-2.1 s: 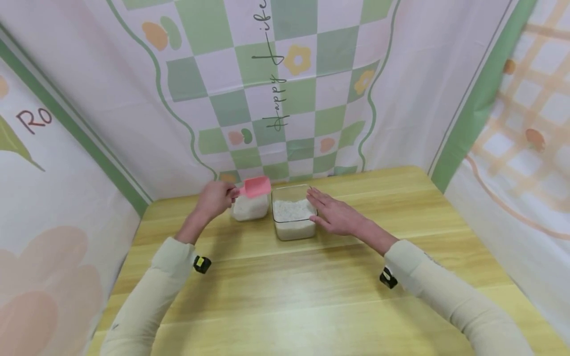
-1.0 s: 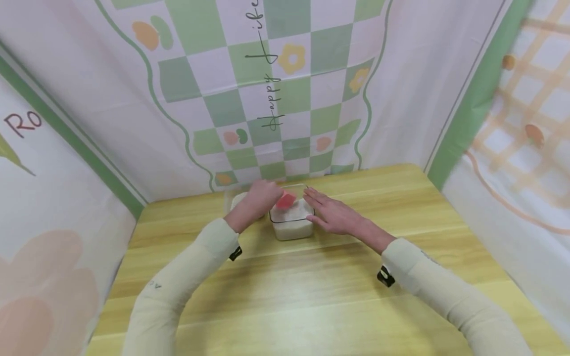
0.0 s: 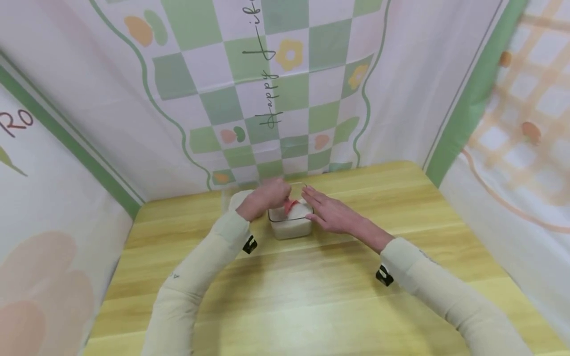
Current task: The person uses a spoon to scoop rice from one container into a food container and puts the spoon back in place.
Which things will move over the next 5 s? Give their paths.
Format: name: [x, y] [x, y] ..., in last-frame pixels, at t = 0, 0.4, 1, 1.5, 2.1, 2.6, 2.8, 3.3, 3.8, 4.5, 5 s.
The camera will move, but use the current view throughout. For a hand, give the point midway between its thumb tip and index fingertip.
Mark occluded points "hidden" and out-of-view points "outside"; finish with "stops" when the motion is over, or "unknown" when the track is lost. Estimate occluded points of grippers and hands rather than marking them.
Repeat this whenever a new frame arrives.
pink plastic scoop: [291, 207] [289, 207] [289, 207] [281, 203] [272, 199] [259, 197] [251, 198] [244, 197] [240, 200] [239, 197] [237, 194]
left hand: [298, 199] [287, 204] [281, 206] [274, 207] [264, 206] [251, 206] [244, 207] [237, 206] [235, 206] [236, 204] [235, 201]

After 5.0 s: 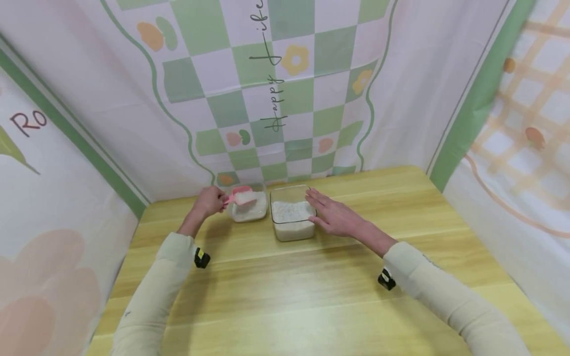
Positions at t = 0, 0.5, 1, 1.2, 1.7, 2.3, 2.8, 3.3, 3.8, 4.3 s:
pink plastic scoop: [241, 196] [239, 195] [236, 194] [234, 195] [232, 195] [245, 190] [256, 184] [279, 190] [289, 200] [298, 207]
left hand: [239, 202] [237, 201] [235, 201] [234, 200] [228, 202] [241, 197] [249, 195] [272, 193] [292, 198] [305, 202]

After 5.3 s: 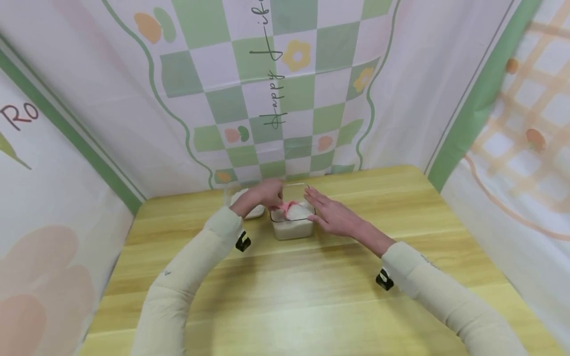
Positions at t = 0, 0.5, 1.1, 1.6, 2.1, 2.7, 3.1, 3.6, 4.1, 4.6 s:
pink plastic scoop: [293, 209] [293, 210] [287, 207] [281, 203] [272, 198] [248, 196] [240, 197] [241, 200] [238, 200] [233, 201]
left hand: [289, 206] [286, 208] [279, 210] [272, 210] [263, 207] [241, 205] [235, 204] [235, 205] [233, 204] [228, 205]

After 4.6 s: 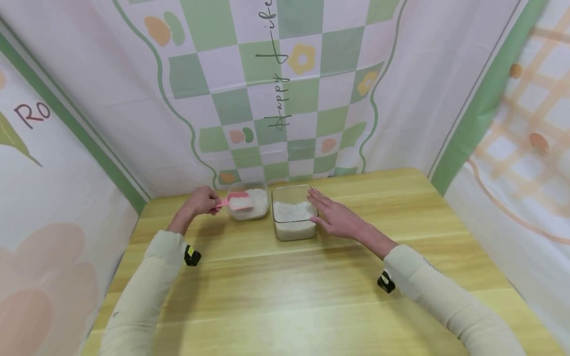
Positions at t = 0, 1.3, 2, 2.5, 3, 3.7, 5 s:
pink plastic scoop: [237, 202] [228, 200] [229, 194] [246, 185] [274, 192] [299, 208] [295, 212]
left hand: [232, 205] [223, 203] [227, 199] [241, 192] [268, 194] [305, 205] [294, 211]

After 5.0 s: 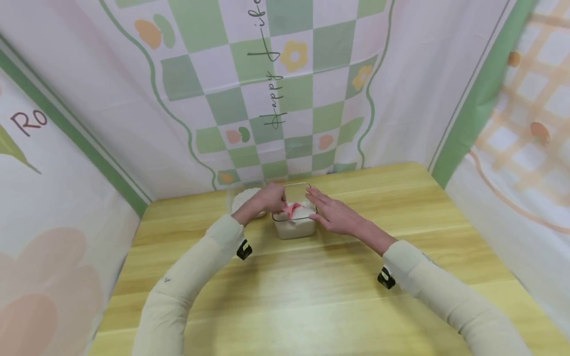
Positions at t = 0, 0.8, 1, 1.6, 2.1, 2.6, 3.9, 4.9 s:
pink plastic scoop: [293, 210] [294, 207] [292, 207] [284, 203] [272, 200] [249, 198] [225, 199] [226, 194]
left hand: [292, 209] [285, 208] [283, 208] [276, 207] [261, 206] [241, 205] [221, 206] [224, 203]

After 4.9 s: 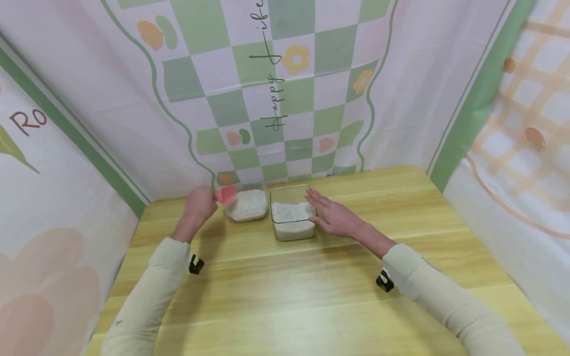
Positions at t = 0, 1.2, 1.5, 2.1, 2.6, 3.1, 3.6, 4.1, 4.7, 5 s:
pink plastic scoop: [226, 196] [247, 188] [258, 188] [284, 195] [296, 205] [296, 212] [294, 214] [294, 212] stops
left hand: [224, 204] [245, 197] [253, 196] [278, 199] [301, 204] [301, 206] [293, 209] [291, 212] [285, 211] [282, 211]

